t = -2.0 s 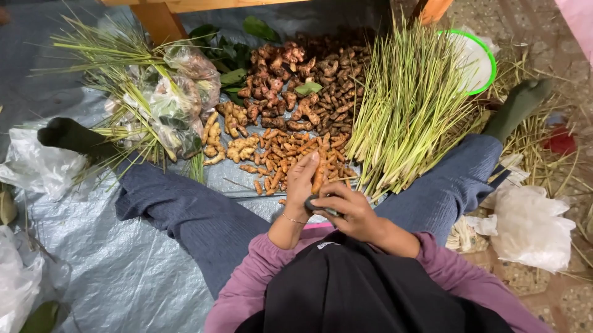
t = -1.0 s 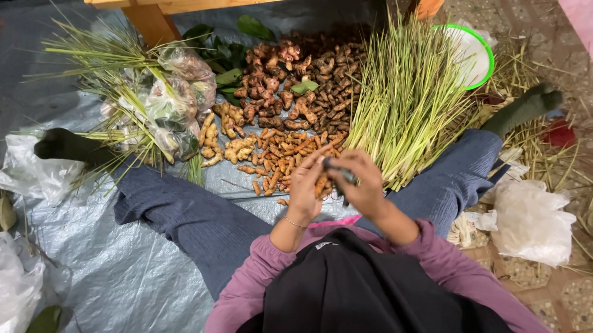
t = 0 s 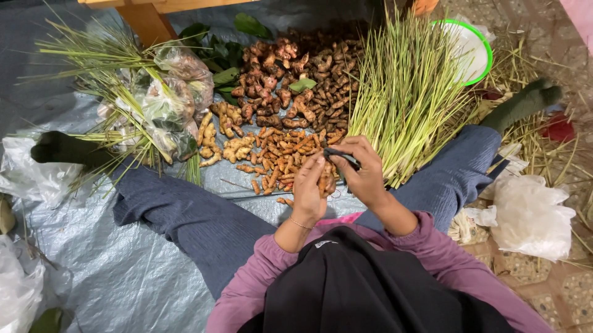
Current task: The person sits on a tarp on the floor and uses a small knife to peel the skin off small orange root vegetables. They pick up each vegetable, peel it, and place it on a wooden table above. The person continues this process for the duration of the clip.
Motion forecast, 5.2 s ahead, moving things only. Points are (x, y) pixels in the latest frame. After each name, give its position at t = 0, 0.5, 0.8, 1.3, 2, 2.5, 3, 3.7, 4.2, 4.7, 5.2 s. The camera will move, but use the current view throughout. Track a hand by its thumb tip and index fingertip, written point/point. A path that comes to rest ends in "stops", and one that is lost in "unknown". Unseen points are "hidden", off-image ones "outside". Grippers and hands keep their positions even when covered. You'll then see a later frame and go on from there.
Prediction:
small dark peeling tool: (341, 156) (337, 164) (320, 191) (323, 189) (329, 180) (331, 178) (336, 172) (332, 176) (327, 184) (323, 182) (321, 188)
long orange turmeric root: (323, 179) (320, 177) (314, 169) (317, 171) (318, 183) (320, 185) (320, 183) (319, 183) (314, 161) stops
left hand: (322, 159)/(330, 152) (317, 153)/(330, 146) (309, 152)/(318, 148) (314, 155)/(319, 153) (314, 155)/(319, 161) (318, 160)/(321, 162) (319, 155)/(322, 158) (315, 154)/(317, 162) (309, 143)/(315, 153) (303, 139)/(313, 142) (312, 141)/(321, 139)
right hand: (334, 154)/(332, 146) (329, 163)/(328, 154) (310, 192)/(309, 183) (313, 191)/(311, 182) (318, 181)/(319, 173) (323, 177)/(319, 171) (325, 172)/(323, 164) (323, 178)/(321, 170) (317, 185)/(313, 176) (311, 181)/(309, 174) (311, 187)/(310, 179)

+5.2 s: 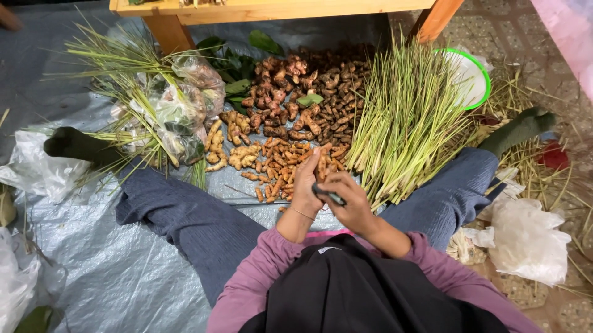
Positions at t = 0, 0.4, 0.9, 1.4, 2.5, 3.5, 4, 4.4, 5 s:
small dark peeling tool: (328, 194) (346, 171) (357, 165) (354, 163) (362, 153) hidden hidden hidden hidden
long orange turmeric root: (322, 170) (331, 178) (334, 175) (337, 173) (350, 177) (305, 109) outside outside outside
left hand: (321, 149)/(330, 149) (331, 161)/(338, 152) (346, 179)/(339, 163) (334, 172)/(336, 163) (349, 179)/(353, 175) (306, 121)/(302, 109) outside outside (287, 28)/(287, 29)
right hand: (318, 193)/(317, 185) (336, 169)/(337, 161) (339, 161)/(340, 159) (332, 160)/(331, 147) (360, 139)/(347, 140) (338, 185)/(311, 168) (331, 182)/(309, 169) (313, 189)/(312, 168) (319, 195)/(310, 168)

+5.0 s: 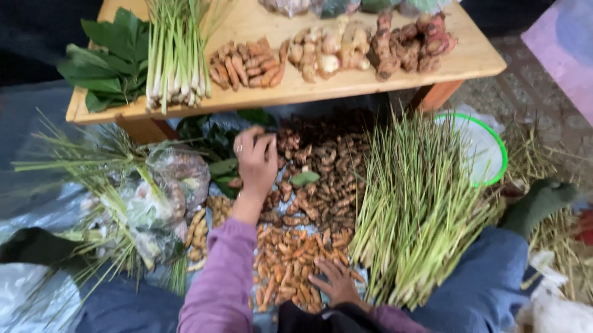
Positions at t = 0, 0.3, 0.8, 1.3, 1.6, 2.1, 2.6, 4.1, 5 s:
small dark peeling tool: hidden hidden (331, 294) (364, 301) (343, 319) (346, 295) (349, 319) outside (356, 314)
tapered orange turmeric root: outside outside outside (297, 331) (299, 319) outside outside outside outside
left hand: (271, 138)/(271, 138) (277, 263)/(278, 256) (281, 293)/(281, 277) (300, 328)/(295, 313) (301, 317)/(298, 313) outside/(334, 325) outside/(323, 328) (319, 330)/(322, 321) (316, 331)/(324, 313)
right hand: (320, 318)/(308, 275) (315, 299)/(308, 281) (320, 285)/(311, 276) (361, 282)/(357, 277) (329, 304)/(331, 292) (336, 289)/(339, 283) (337, 313)/(333, 304) outside/(324, 327) (343, 299)/(343, 286)

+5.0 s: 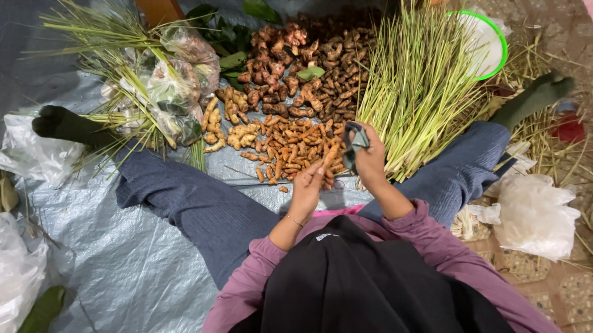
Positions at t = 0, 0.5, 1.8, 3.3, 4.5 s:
small dark peeling tool: (354, 143) (335, 151) (334, 156) (345, 144) (341, 169)
right hand: (344, 133)/(344, 123) (335, 142)/(334, 139) (325, 167)/(329, 154) (335, 147)/(342, 131) (333, 172)/(338, 159)

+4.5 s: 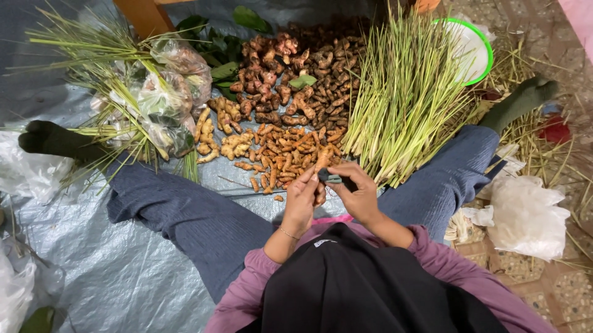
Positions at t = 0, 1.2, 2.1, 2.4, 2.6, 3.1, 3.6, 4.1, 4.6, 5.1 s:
small dark peeling tool: (334, 179) (348, 156) (344, 166) (332, 179) (344, 163) (349, 157) (349, 155) (341, 166) (320, 182) (321, 178)
left hand: (317, 177)/(321, 162) (328, 181)/(323, 169) (323, 178)/(318, 171) (319, 178)/(318, 174) (320, 178)/(319, 176) (323, 182)/(323, 188) (323, 180)/(322, 180) (331, 182)/(318, 161) (318, 179)/(317, 154) (306, 176)/(309, 159)
right hand: (325, 182)/(330, 168) (340, 161)/(344, 149) (334, 167)/(337, 158) (325, 182)/(326, 173) (337, 166)/(340, 155) (341, 161)/(345, 150) (341, 158)/(345, 149) (334, 167)/(334, 160) (313, 184)/(313, 176) (314, 179)/(313, 173)

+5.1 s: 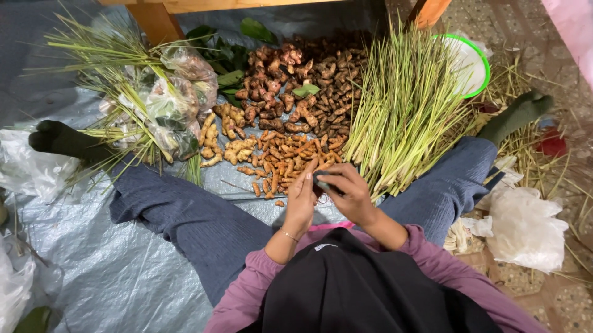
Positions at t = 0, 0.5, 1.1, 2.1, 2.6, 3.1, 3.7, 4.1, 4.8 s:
small dark peeling tool: (324, 181) (334, 174) (335, 168) (335, 152) (334, 157) (332, 159) (333, 150) (331, 156) (330, 165)
tapered orange turmeric root: (318, 173) (318, 173) (317, 173) outside hidden hidden outside hidden hidden
left hand: (309, 180)/(313, 164) (328, 184)/(316, 164) (317, 169)/(325, 159) (304, 10)/outside outside outside (273, 98)/(273, 86) (284, 186)/(272, 169) (294, 172)/(293, 158)
right hand: (318, 183)/(317, 176) (325, 175)/(325, 168) (329, 169)/(327, 160) (335, 160)/(328, 148) (332, 165)/(326, 153) (331, 165)/(325, 154) (334, 158)/(326, 147) (334, 161)/(327, 151) (334, 174)/(330, 154)

